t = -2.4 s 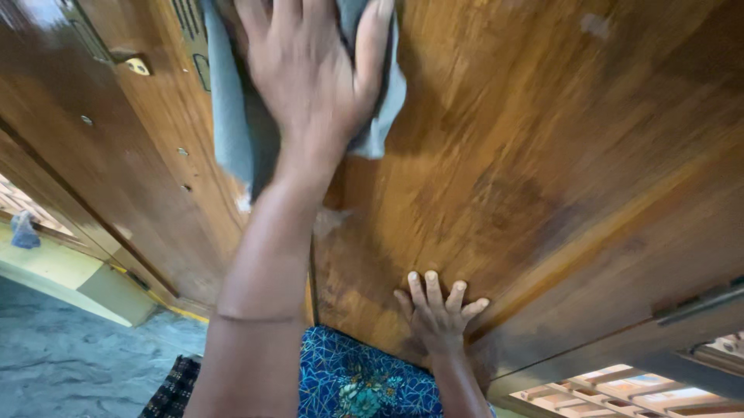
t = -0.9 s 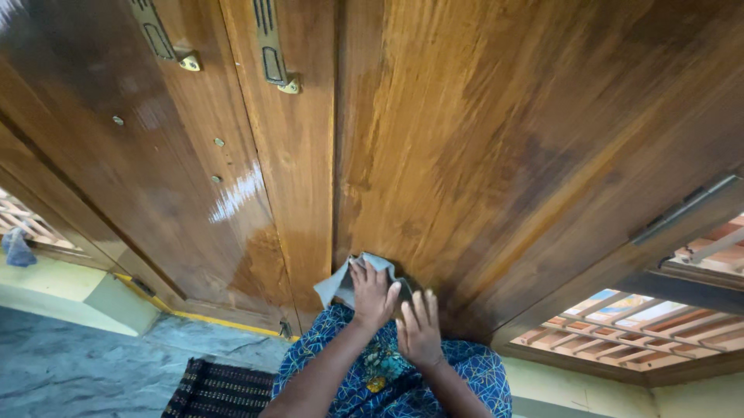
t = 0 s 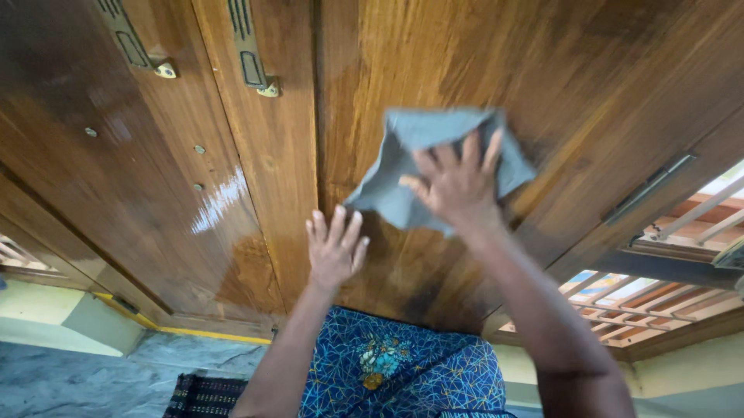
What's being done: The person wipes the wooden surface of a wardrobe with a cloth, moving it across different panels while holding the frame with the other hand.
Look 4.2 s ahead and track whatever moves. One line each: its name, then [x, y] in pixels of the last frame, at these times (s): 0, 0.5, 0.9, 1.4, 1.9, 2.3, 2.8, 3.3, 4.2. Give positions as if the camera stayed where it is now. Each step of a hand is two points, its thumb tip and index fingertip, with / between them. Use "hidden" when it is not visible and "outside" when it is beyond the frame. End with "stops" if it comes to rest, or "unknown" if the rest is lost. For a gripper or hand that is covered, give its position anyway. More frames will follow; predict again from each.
grey-blue cleaning cloth: [439, 166] [547, 25] [442, 117] [359, 188] [374, 278] [416, 242] [493, 194] [634, 105] [514, 269]
left hand: [366, 238]/[357, 213] [342, 217]/[314, 192] [337, 228]/[317, 193] [333, 239]/[296, 205] [337, 225]/[318, 201] [339, 216]/[319, 196] [342, 213]/[321, 192] [343, 207]/[321, 185] [347, 204]/[326, 181]
right hand: [404, 183]/[417, 146] outside unknown

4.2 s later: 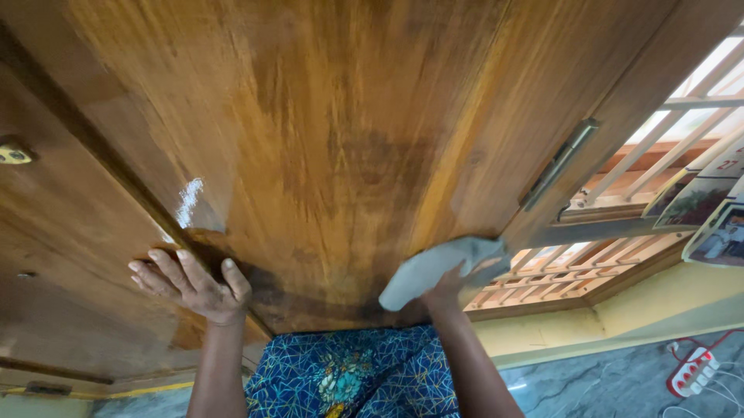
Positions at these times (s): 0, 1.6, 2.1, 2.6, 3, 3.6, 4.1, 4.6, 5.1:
grey-blue cleaning cloth: [448, 267] [558, 169] [401, 142] [218, 110] [225, 252] [325, 339] [344, 311] [381, 136] [375, 220]
left hand: [224, 262]/[180, 248] [224, 269]/[184, 256] [226, 273]/[184, 261] [220, 296]/[182, 273] [214, 322]/[134, 311] [210, 298]/[169, 274] [212, 286]/[171, 272] [233, 288]/[206, 276] [234, 290]/[209, 280]
right hand: [417, 262]/[461, 240] [427, 148]/[466, 116] unknown

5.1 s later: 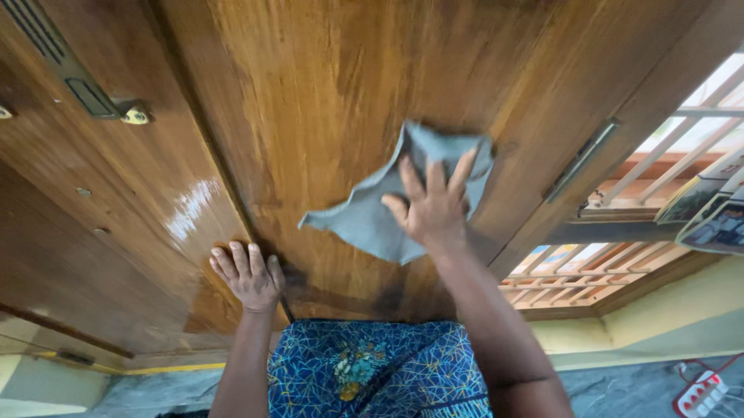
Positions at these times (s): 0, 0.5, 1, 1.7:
grey-blue cleaning cloth: [413, 192] [391, 260] [391, 279] [360, 171]
left hand: [271, 255]/[252, 242] [386, 324]/[394, 312] [401, 292]/[388, 279] [415, 176]/[378, 137]
right hand: [381, 201]/[402, 155] [378, 263]/[382, 238] [398, 307]/[395, 288] [417, 312]/[416, 289]

